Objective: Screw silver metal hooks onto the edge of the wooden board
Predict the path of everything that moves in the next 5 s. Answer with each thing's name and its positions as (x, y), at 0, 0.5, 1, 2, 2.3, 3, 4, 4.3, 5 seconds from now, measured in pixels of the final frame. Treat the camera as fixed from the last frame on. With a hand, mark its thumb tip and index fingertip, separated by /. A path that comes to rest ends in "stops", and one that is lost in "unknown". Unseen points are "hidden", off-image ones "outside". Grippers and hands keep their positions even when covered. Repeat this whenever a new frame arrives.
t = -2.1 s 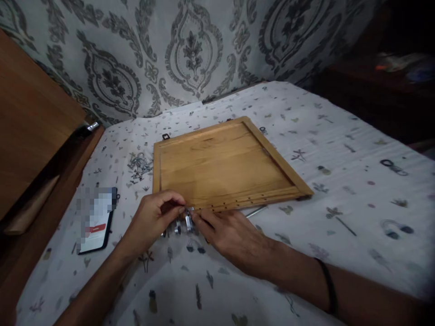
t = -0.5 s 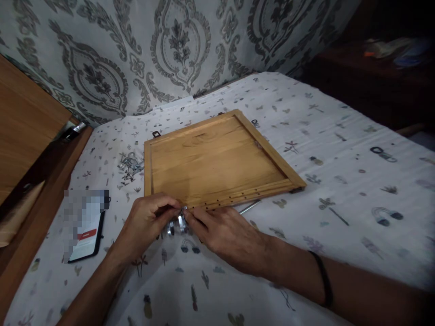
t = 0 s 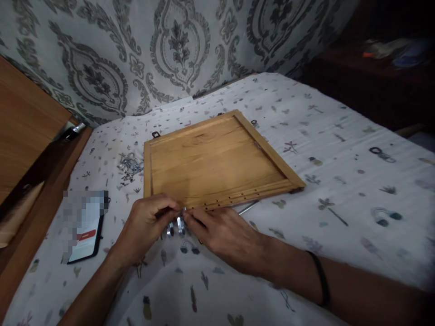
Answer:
left hand: (179, 209)/(182, 214) (179, 208)/(180, 213) (179, 209)/(180, 214) (181, 211)/(178, 218) (181, 211)/(179, 217) (171, 211)/(175, 211) (181, 234)/(186, 228) (178, 233)/(187, 226) (174, 211)/(175, 211)

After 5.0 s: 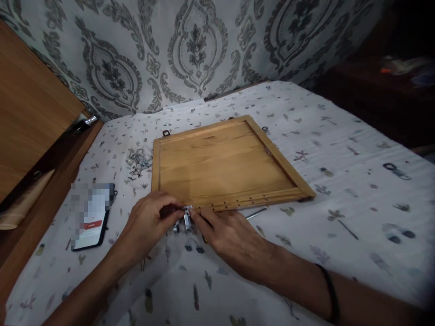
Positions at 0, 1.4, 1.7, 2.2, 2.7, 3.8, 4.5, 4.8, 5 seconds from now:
left hand: (181, 209)/(183, 209) (189, 203)/(183, 212) (189, 204)/(184, 213) (160, 189)/(162, 198) (133, 179)/(141, 178) (138, 178)/(141, 181) (183, 205)/(181, 213) (186, 207)/(184, 214) (186, 207)/(184, 216)
right hand: (209, 224)/(193, 214) (209, 223)/(194, 215) (210, 224)/(193, 214) (211, 222)/(193, 214) (220, 221)/(191, 213) (213, 222)/(192, 212) (211, 224)/(192, 213) stops

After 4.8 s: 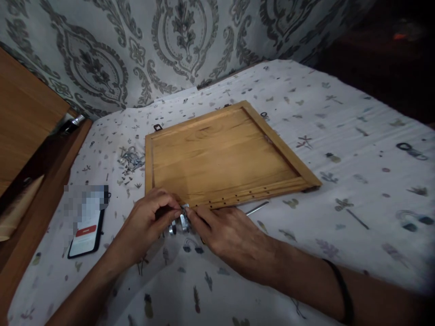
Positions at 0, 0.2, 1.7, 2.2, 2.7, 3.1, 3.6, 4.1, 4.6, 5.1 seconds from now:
yellow and black screwdriver: (250, 213) (250, 213) (250, 213) (250, 213) (250, 213) (250, 213) (250, 213) (250, 213) (250, 213) (223, 175)
left hand: (180, 207)/(179, 215) (181, 207)/(179, 216) (172, 219)/(187, 207) (180, 228)/(179, 221) (182, 228)/(185, 222) (181, 231)/(184, 222) (185, 230)/(184, 223) (184, 230)/(183, 224) (182, 230)/(184, 222) (181, 228)/(183, 221)
right hand: (209, 224)/(189, 213) (208, 224)/(189, 213) (206, 225)/(191, 215) (208, 226)/(189, 213) (207, 226)/(190, 214) (206, 225)/(190, 214) (205, 222)/(187, 211) (205, 223)/(188, 211) (205, 223)/(187, 212) (181, 178)/(172, 174)

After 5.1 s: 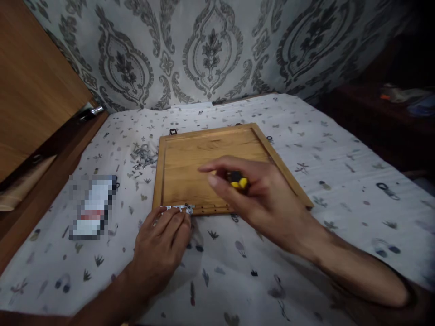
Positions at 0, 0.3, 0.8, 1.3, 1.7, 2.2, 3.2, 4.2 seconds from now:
yellow and black screwdriver: (237, 181) (195, 202) (200, 203) (198, 201) (200, 202) (196, 201) (202, 203) (216, 175)
right hand: (205, 177)/(195, 173) (182, 206)/(181, 211) (195, 205)/(187, 211) (192, 204)/(189, 211) (195, 205)/(192, 212) (192, 204)/(185, 208) (192, 205)/(189, 212) (211, 120)/(213, 180)

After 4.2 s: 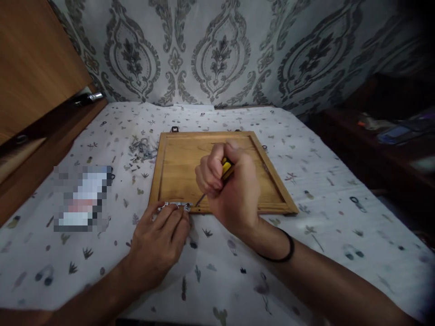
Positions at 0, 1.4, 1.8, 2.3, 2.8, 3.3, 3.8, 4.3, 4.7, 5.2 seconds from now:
yellow and black screwdriver: (222, 174) (200, 177) (197, 182) (196, 186) (196, 182) (197, 182) (198, 183) stops
right hand: (232, 120)/(225, 177) (209, 149)/(197, 169) (193, 156)/(194, 173) (188, 174)/(202, 173) (197, 167)/(189, 164) (199, 169)/(182, 155) (192, 174)/(198, 170) (182, 182)/(201, 172) (183, 189)/(197, 178) (189, 182)/(186, 171)

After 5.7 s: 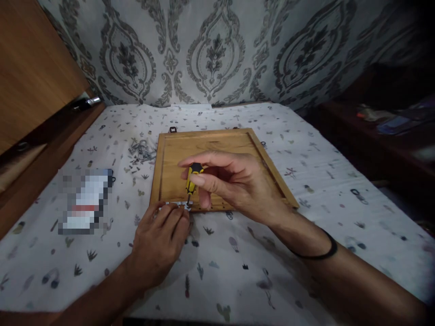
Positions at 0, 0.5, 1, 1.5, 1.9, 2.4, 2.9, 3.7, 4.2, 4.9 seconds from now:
yellow and black screwdriver: (192, 184) (192, 183) (193, 183) (193, 183) (192, 184) (191, 182) (190, 181) (192, 180) (192, 179) (205, 169)
right hand: (187, 179)/(179, 170) (186, 180)/(183, 176) (189, 180)/(184, 177) (188, 180)/(186, 173) (181, 185)/(194, 181) (189, 177)/(179, 172) (185, 180)/(179, 173) (187, 175)/(177, 164) (183, 178)/(186, 171) (199, 153)/(200, 152)

